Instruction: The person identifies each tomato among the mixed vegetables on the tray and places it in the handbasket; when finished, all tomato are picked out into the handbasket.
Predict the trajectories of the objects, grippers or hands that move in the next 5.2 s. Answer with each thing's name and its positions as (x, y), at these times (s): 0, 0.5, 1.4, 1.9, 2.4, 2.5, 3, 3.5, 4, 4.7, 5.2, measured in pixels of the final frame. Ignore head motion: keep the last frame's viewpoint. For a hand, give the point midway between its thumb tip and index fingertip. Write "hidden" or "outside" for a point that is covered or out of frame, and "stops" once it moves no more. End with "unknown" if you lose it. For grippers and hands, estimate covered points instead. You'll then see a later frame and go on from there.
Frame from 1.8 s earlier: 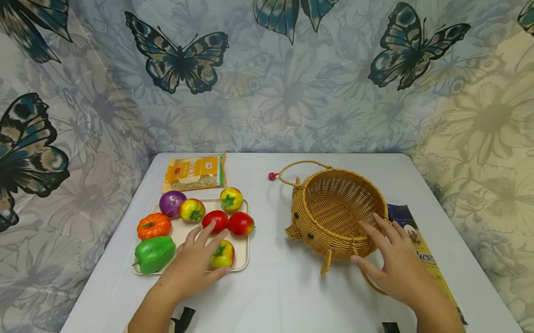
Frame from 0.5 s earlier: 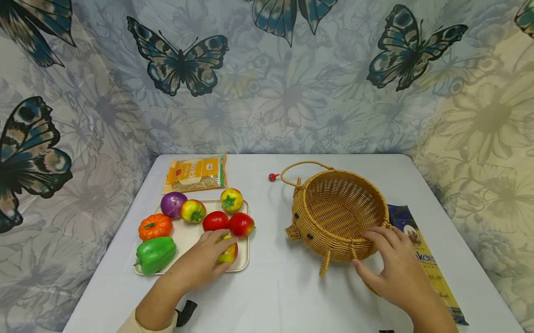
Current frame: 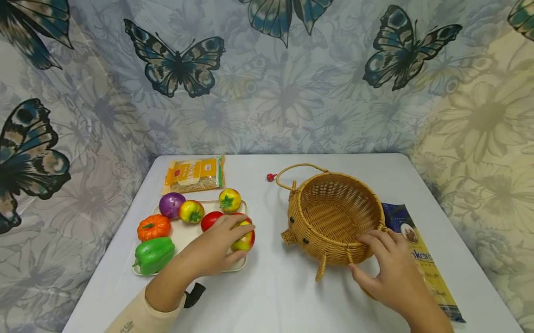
yellow-red tomato: (243, 238) (272, 219) (312, 200) (324, 205) (325, 212) (321, 220) (336, 215) stops
left hand: (258, 242) (286, 225) (327, 205) (340, 209) (341, 216) (341, 216) (335, 212) (305, 204) (281, 209) (260, 225) (255, 230)

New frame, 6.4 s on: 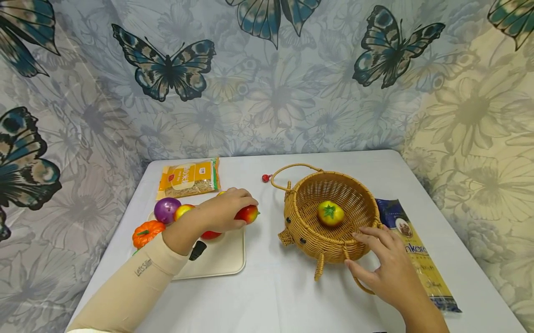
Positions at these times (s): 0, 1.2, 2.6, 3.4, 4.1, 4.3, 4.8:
red tomato with yellow top: (247, 213) (284, 198) (318, 209) (315, 213) stops
left hand: (259, 216) (295, 201) (331, 211) (328, 211) (302, 209) (291, 208) (261, 204)

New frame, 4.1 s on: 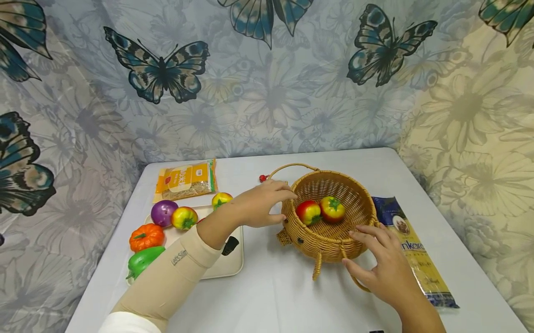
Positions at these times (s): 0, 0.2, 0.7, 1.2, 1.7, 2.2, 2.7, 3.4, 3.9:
yellow-red tomato: (222, 201) (222, 201) (222, 203) (222, 205) (222, 207) (223, 205) (233, 198) (258, 191) (279, 188)
left hand: (298, 208) (288, 208) (258, 204) (245, 203) (234, 208) (235, 206) (246, 199) (270, 191) (288, 188)

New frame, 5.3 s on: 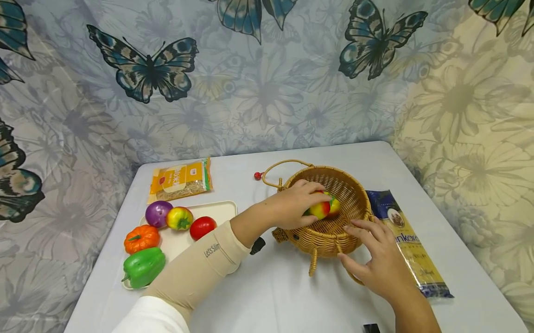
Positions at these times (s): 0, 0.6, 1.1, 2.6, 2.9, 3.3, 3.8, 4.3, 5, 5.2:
yellow-red tomato: (320, 206) (332, 228) stops
red tomato: (203, 228) (203, 228) (203, 228) (203, 228) (205, 229) (205, 227) (207, 224) (216, 219) (247, 206) (256, 200)
left hand: (332, 209) (332, 210) (311, 207) (228, 230) (223, 230) (219, 230) (220, 225) (230, 222) (261, 209) (269, 204)

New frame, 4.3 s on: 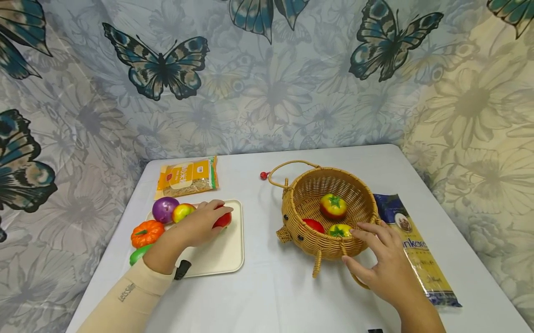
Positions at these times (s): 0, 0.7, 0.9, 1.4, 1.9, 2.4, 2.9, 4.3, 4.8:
red tomato: (222, 217) (253, 205) (263, 200) (281, 191) (306, 190) (321, 197) (319, 201) (313, 206) (313, 206)
left hand: (235, 221) (267, 209) (275, 205) (294, 196) (319, 197) (335, 205) (332, 208) (265, 205) (228, 208)

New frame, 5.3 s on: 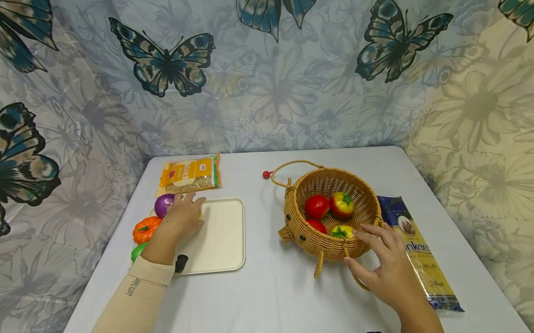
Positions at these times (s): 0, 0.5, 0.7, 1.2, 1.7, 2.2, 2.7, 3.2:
yellow-red tomato: (193, 215) (197, 217) (200, 216) (226, 210) (242, 203) (264, 196) (290, 193) (313, 194)
left hand: (210, 211) (208, 214) (212, 213) (238, 211) (254, 204) (274, 198) (299, 193) (323, 196)

